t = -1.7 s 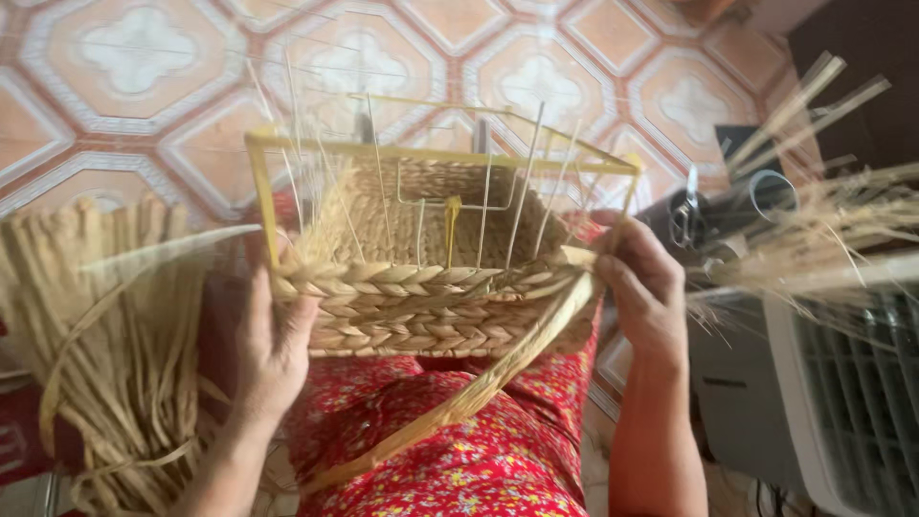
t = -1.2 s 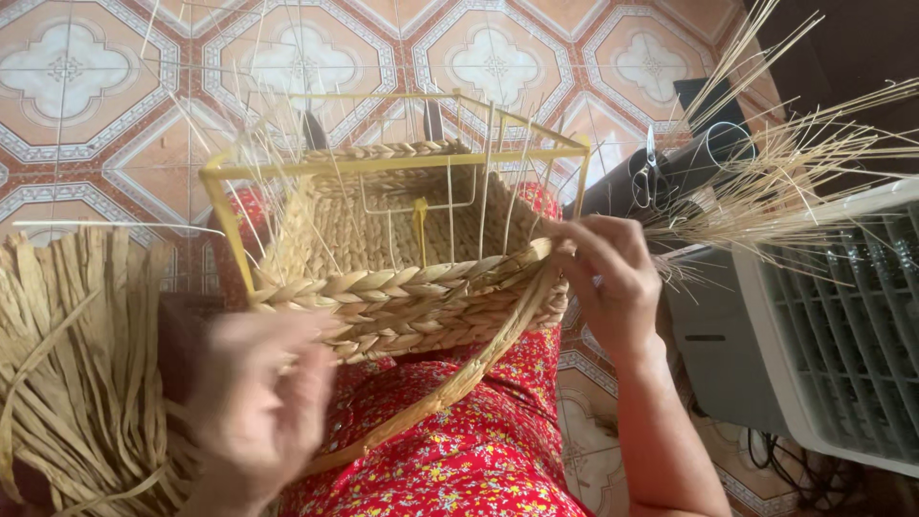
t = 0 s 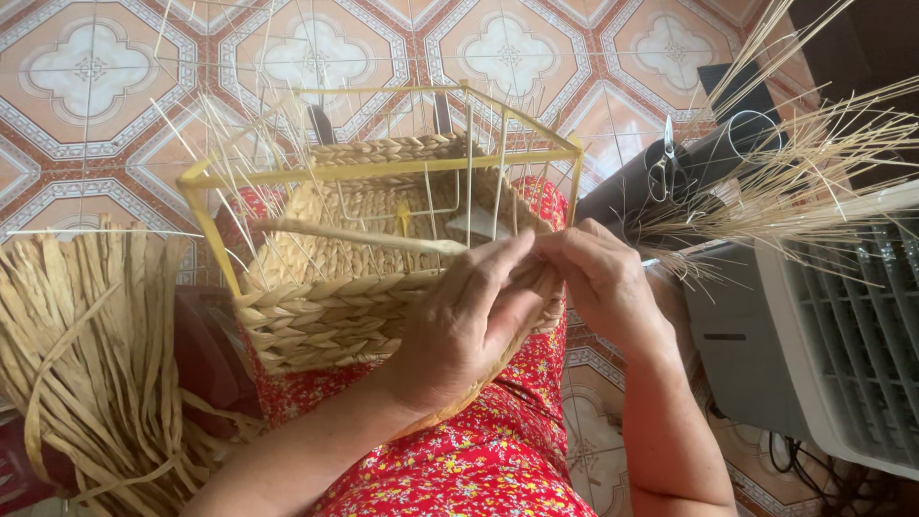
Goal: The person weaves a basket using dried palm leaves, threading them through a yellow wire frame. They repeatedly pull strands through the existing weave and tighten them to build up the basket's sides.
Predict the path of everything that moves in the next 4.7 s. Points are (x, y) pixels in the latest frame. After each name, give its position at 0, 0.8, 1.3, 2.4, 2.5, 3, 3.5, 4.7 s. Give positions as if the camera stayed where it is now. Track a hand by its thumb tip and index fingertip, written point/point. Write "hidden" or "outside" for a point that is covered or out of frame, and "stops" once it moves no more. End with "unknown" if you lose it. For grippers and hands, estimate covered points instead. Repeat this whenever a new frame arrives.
long dried palm leaf strand: (373, 240) (316, 346) (367, 258) (472, 272) (463, 278) (339, 327) (465, 260) (422, 397)
left hand: (534, 295)/(525, 246) (491, 280)/(489, 268) (501, 264)/(491, 272) (454, 299)/(436, 286) (438, 286)/(426, 285) (483, 276)/(484, 260) (461, 273)/(448, 289) (519, 290)/(516, 282)
right hand: (550, 252)/(541, 244) (550, 253)/(545, 230) (528, 238)/(534, 226) (522, 238)/(533, 231) (520, 243)/(528, 238) (541, 263)/(539, 246) (503, 285)/(501, 243) (522, 244)/(518, 232)

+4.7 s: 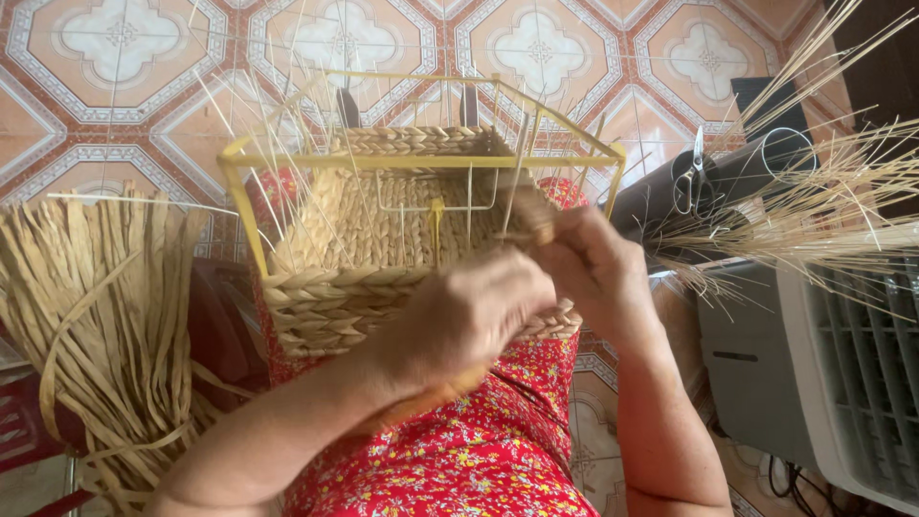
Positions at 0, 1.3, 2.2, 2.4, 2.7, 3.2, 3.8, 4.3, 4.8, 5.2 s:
long dried palm leaf strand: (445, 391) (353, 226) (441, 273) (449, 273) (370, 329) (429, 283) (427, 275) (461, 297) (407, 273) (278, 249)
left hand: (557, 293)/(554, 285) (517, 278)/(494, 261) (426, 289)/(407, 272) (433, 295)/(401, 285) (492, 285)/(480, 270) (429, 247)/(471, 261) (478, 327)/(490, 318) (432, 312)/(406, 259) (395, 280)/(379, 258) (432, 293)/(427, 299)
right hand: (554, 248)/(552, 236) (511, 256)/(516, 240) (502, 258)/(509, 249) (503, 250)/(514, 244) (514, 242)/(523, 239) (481, 267)/(479, 246) (481, 261)/(471, 240) (484, 253)/(487, 245) (457, 279)/(450, 251) (471, 257)/(477, 238)

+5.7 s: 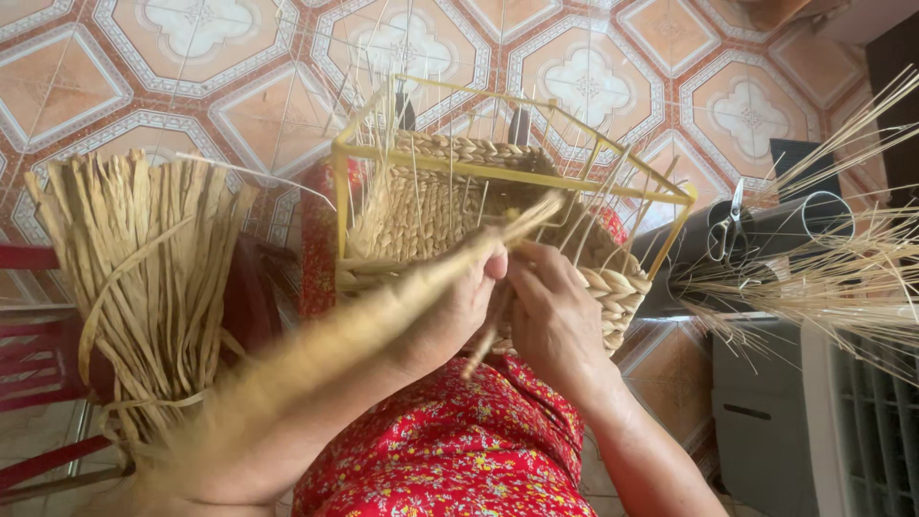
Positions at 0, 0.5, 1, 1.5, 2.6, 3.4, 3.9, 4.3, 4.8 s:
woven basket with yellow wire frame: (495, 237) (499, 239) (502, 241) (505, 245) (521, 242) (520, 236) (524, 239) (534, 236) (534, 236)
long dried palm leaf strand: (388, 309) (599, 257) (551, 239) (329, 268) (306, 256) (345, 279) (423, 322) (398, 323) (398, 323)
left hand: (504, 258)/(503, 260) (447, 266)/(435, 269) (383, 246)/(401, 252) (245, 241)/(270, 247) (473, 258)/(484, 246) (499, 297)/(490, 272) (352, 265)/(351, 249) (149, 257)/(135, 267) (229, 263)/(230, 261)
right hand: (517, 290)/(506, 258) (538, 275)/(536, 256) (676, 293)/(685, 280) (658, 259)/(646, 234) (516, 267)/(513, 236) (519, 250)/(507, 243) (536, 263)/(543, 250) (606, 281)/(600, 280) (544, 333)/(550, 301)

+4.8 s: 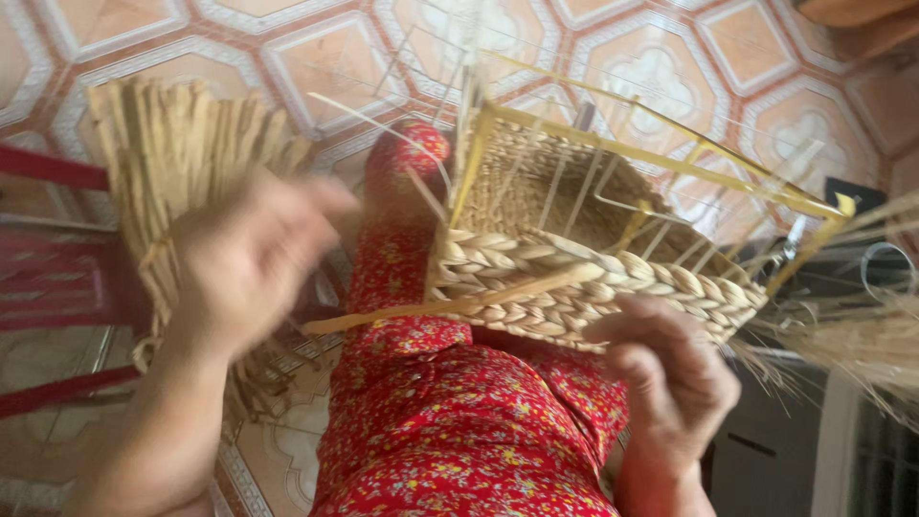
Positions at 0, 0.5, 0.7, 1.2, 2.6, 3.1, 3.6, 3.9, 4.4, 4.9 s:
long dried palm leaf strand: (452, 304) (547, 280) (566, 275) (541, 296) (378, 295) (495, 293) (379, 293) (406, 289) (451, 281) (497, 274)
curved dried palm leaf strand: hidden hidden hidden hidden (404, 147) (517, 241) (404, 236) (365, 238) (506, 160) (325, 239)
left hand: (319, 220)/(318, 219) (570, 326)/(574, 305) (590, 283)/(583, 261) (588, 278)/(593, 249) (580, 258)/(598, 241) (487, 236)/(488, 226) (525, 263)/(539, 254) (518, 240)/(523, 239) (553, 213)/(562, 207) (501, 271)/(492, 223)
right hand: (621, 348)/(631, 316) (626, 303)/(628, 284) (609, 272)/(620, 260) (610, 304)/(623, 299) (607, 251)/(606, 235) (583, 243)/(593, 233) (580, 243)/(591, 230) (545, 272)/(555, 238) (564, 243)/(569, 223) (533, 249)/(537, 243)

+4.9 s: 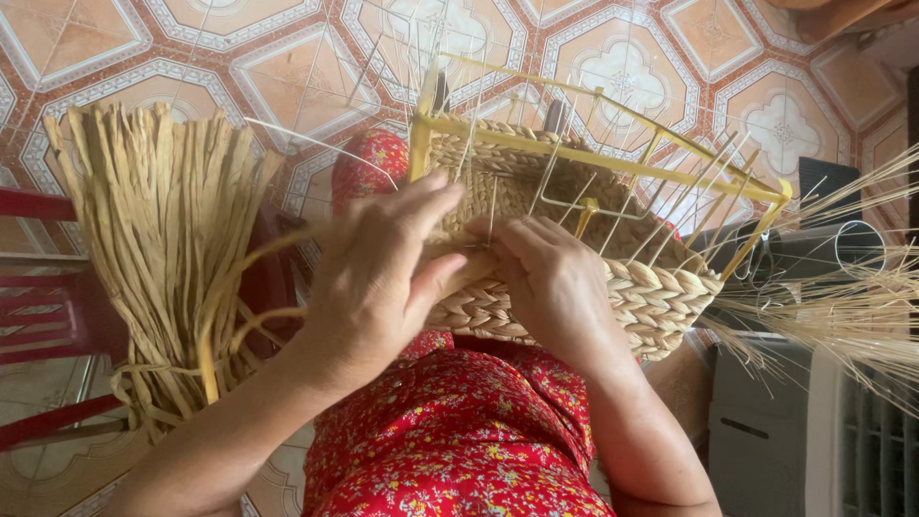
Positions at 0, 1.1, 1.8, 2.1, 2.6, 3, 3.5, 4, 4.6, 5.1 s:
long dried palm leaf strand: (467, 273) hidden (432, 282) (436, 274) (329, 296) (231, 315) (399, 278) (165, 318) (308, 295) (394, 282)
curved dried palm leaf strand: (273, 247) (431, 175) (252, 205) (189, 151) (389, 239) (387, 157) (400, 244) (426, 239) (423, 93) (421, 173)
left hand: (456, 268)/(440, 221) (455, 218)/(454, 202) (409, 244)/(389, 204) (429, 312)/(403, 253) (395, 319)/(368, 285) (444, 203)/(437, 213) (398, 255)/(382, 227) (390, 257)/(401, 255) (417, 202)/(428, 199) (360, 235)/(350, 228)
right hand: (491, 245)/(494, 239) (487, 227)/(491, 218) (470, 245)/(472, 231) (477, 234)/(480, 226) (442, 249)/(441, 229) (471, 228)/(473, 218) (445, 237)/(442, 219) (455, 234)/(451, 215) (440, 216)/(456, 205) (435, 222)/(420, 205)

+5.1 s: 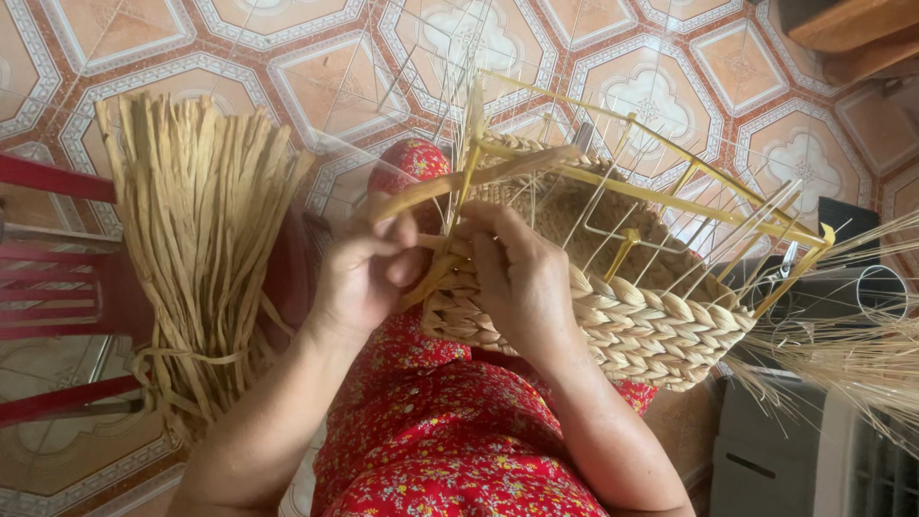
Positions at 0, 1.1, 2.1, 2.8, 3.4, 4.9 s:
woven basket with yellow wire frame: (600, 258) (605, 263) (594, 203) (555, 254) (562, 241) (534, 248)
long dried palm leaf strand: (424, 284) hidden (603, 366) (702, 316) stops
curved dried palm leaf strand: (459, 180) (257, 191) (653, 345) (729, 292) stops
left hand: (398, 236)/(390, 229) (420, 240)/(421, 233) (369, 114)/(374, 104) (386, 240)/(385, 225) (385, 212)/(382, 184) (503, 287)/(500, 262)
right hand: (475, 230)/(463, 212) (484, 245)/(470, 209) (852, 300)/(858, 288) (750, 291)/(742, 274) (757, 293)/(752, 277) (747, 271)/(745, 253)

